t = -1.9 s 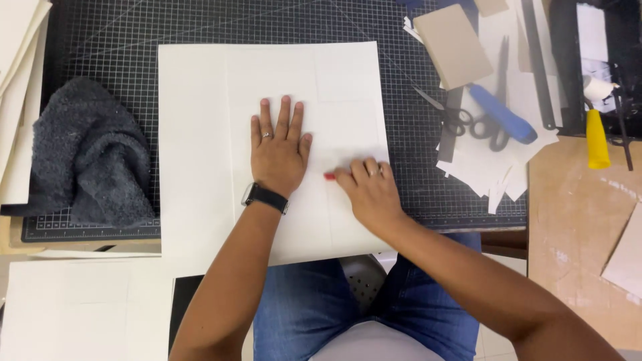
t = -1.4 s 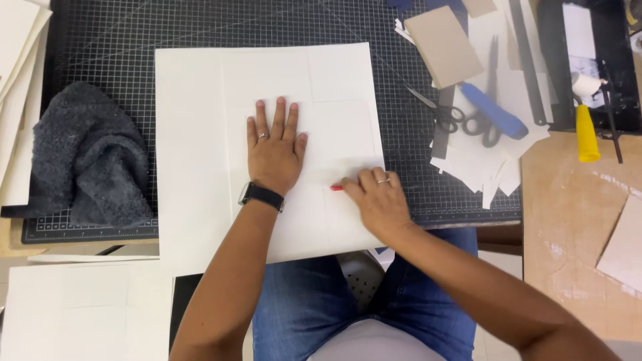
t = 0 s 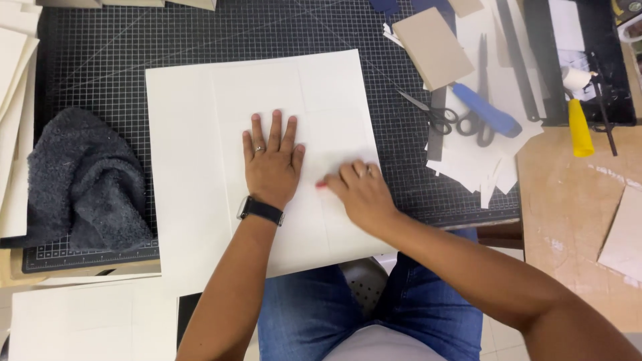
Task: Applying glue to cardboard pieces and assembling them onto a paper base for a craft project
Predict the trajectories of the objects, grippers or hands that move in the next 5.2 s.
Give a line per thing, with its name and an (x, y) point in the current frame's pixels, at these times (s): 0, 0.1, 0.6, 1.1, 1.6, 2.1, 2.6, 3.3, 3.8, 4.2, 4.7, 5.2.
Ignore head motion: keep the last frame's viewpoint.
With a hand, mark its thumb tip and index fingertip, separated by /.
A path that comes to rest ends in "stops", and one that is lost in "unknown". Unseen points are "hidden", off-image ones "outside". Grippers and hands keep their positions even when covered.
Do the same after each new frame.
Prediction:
red plastic squeegee: (324, 183) (319, 179) (315, 159) (309, 118) (307, 112) (311, 124) (321, 187) (306, 146) (327, 110) (314, 116) (329, 121) (313, 121)
right hand: (337, 182)/(328, 177) (331, 176)/(324, 173) (325, 155)/(322, 154) (325, 126)/(317, 123) (320, 122)/(315, 119) (325, 132)/(320, 131) (333, 181)/(329, 179) (319, 145)/(315, 143) (331, 135)/(338, 100) (322, 137)/(332, 100) (328, 137)/(342, 106) (327, 130)/(310, 113)

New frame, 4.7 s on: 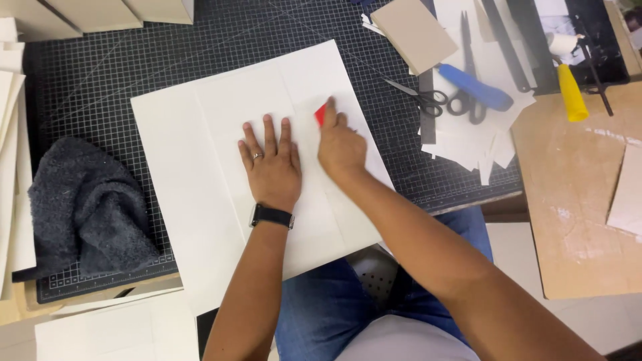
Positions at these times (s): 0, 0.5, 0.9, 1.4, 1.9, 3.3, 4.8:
red plastic squeegee: (322, 115) (305, 117) (308, 110) (316, 132) (315, 130) (357, 178) (379, 144)
right hand: (322, 131)/(333, 99) (321, 125)/(302, 109) (323, 113)/(300, 99) (331, 130)/(309, 119) (328, 132)/(308, 120) (369, 178)/(348, 170) (371, 153)/(387, 154)

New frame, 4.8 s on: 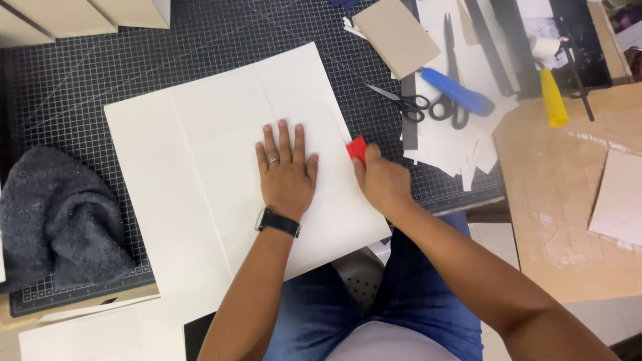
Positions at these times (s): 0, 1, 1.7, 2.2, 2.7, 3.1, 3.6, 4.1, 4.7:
large white paper sheet with glued cardboard panels: (247, 175) (247, 175) (247, 175) (247, 175) (247, 175) (249, 178) (234, 172) (152, 185) (233, 154)
red plastic squeegee: (358, 150) (313, 96) (324, 162) (322, 191) (312, 186) (407, 146) (404, 138) (418, 151) (412, 149)
left hand: (316, 156)/(298, 127) (313, 157)/(295, 128) (299, 155)/(286, 127) (299, 156)/(290, 130) (295, 165)/(292, 138) (284, 277)/(299, 278) (247, 257)/(228, 261) (219, 312)/(231, 320) (426, 224)/(415, 185)
right hand: (350, 160)/(367, 160) (320, 96)/(317, 90) (331, 159)/(330, 158) (337, 191)/(331, 188) (328, 195)/(321, 190) (416, 163)/(421, 145) (418, 155)/(424, 137) (472, 178)/(483, 159) outside

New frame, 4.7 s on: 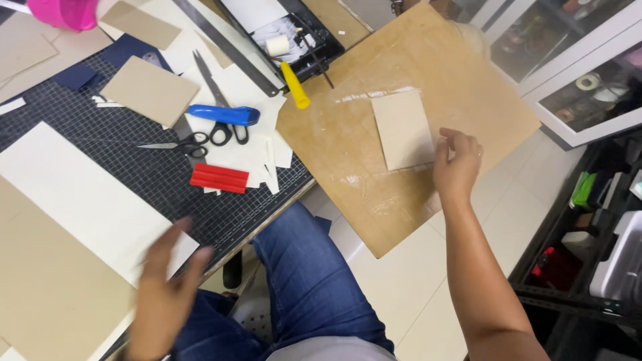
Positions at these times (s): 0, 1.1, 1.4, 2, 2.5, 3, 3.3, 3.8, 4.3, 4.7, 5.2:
small rectangular cardboard piece: (403, 130) (399, 113) (366, 143) (346, 179) (217, 175) (125, 199) (122, 208) (116, 197) (96, 212) (93, 207) (92, 206)
left hand: (205, 253)/(187, 222) (371, 149)/(351, 123) (387, 171)/(318, 140) (358, 227)/(283, 172) (137, 258)/(110, 221) (76, 280)/(93, 270) (89, 289)/(101, 282) (210, 334)/(208, 348) (44, 289)/(36, 266) (44, 229)/(35, 215) (46, 230)/(46, 214)
right hand: (445, 142)/(441, 133) (439, 137)/(434, 119) (400, 160)/(392, 146) (363, 199)/(345, 154) (204, 193)/(192, 153) (111, 202)/(76, 194) (99, 211)/(70, 201) (73, 223)/(84, 194) (61, 252)/(80, 197) (64, 244)/(78, 191) (59, 243)/(78, 192)

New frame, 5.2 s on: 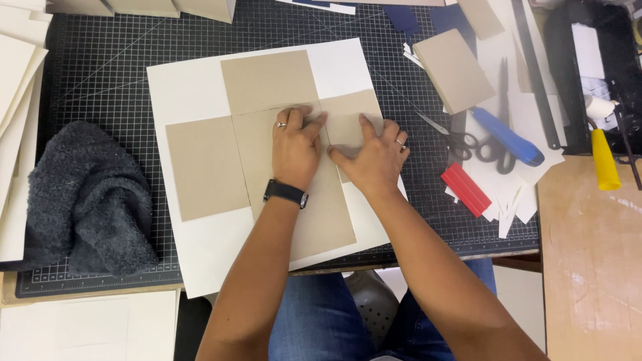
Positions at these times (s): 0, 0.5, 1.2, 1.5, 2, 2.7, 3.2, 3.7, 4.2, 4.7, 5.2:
left hand: (313, 129)/(324, 118) (321, 132)/(324, 116) (326, 133)/(324, 115) (327, 133)/(324, 115) (327, 135)/(324, 114) (333, 144)/(323, 108) (345, 174)/(321, 108) (346, 174)/(321, 106) (345, 172)/(322, 105) (341, 172)/(321, 102) (346, 173)/(321, 105)
right hand: (328, 151)/(363, 119) (330, 155)/(362, 119) (329, 154)/(360, 119) (330, 153)/(360, 118) (330, 154)/(361, 119) (343, 164)/(363, 122) (345, 165)/(362, 124) (350, 163)/(366, 121) (348, 121)/(339, 111) (346, 122)/(335, 95) (380, 151)/(382, 131)

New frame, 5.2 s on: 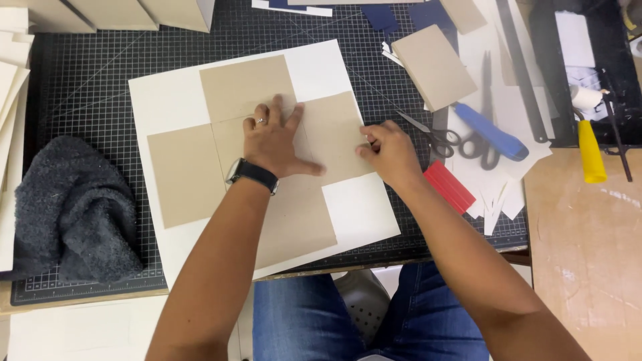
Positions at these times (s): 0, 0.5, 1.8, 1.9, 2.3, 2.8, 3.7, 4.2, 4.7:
left hand: (324, 175)/(298, 109) (323, 173)/(304, 111) (324, 186)/(313, 126) (323, 206)/(325, 165) (315, 289)/(307, 218) (322, 277)/(305, 215) (292, 131)/(299, 111) (284, 138)/(298, 119) (327, 290)/(310, 211)
right hand: (360, 151)/(361, 131) (356, 157)/(362, 130) (367, 173)/(338, 106) (366, 174)/(338, 104) (332, 129)/(325, 92) (311, 126)/(300, 106) (317, 109)/(310, 102) (315, 108)/(303, 106) (319, 96)/(305, 83)

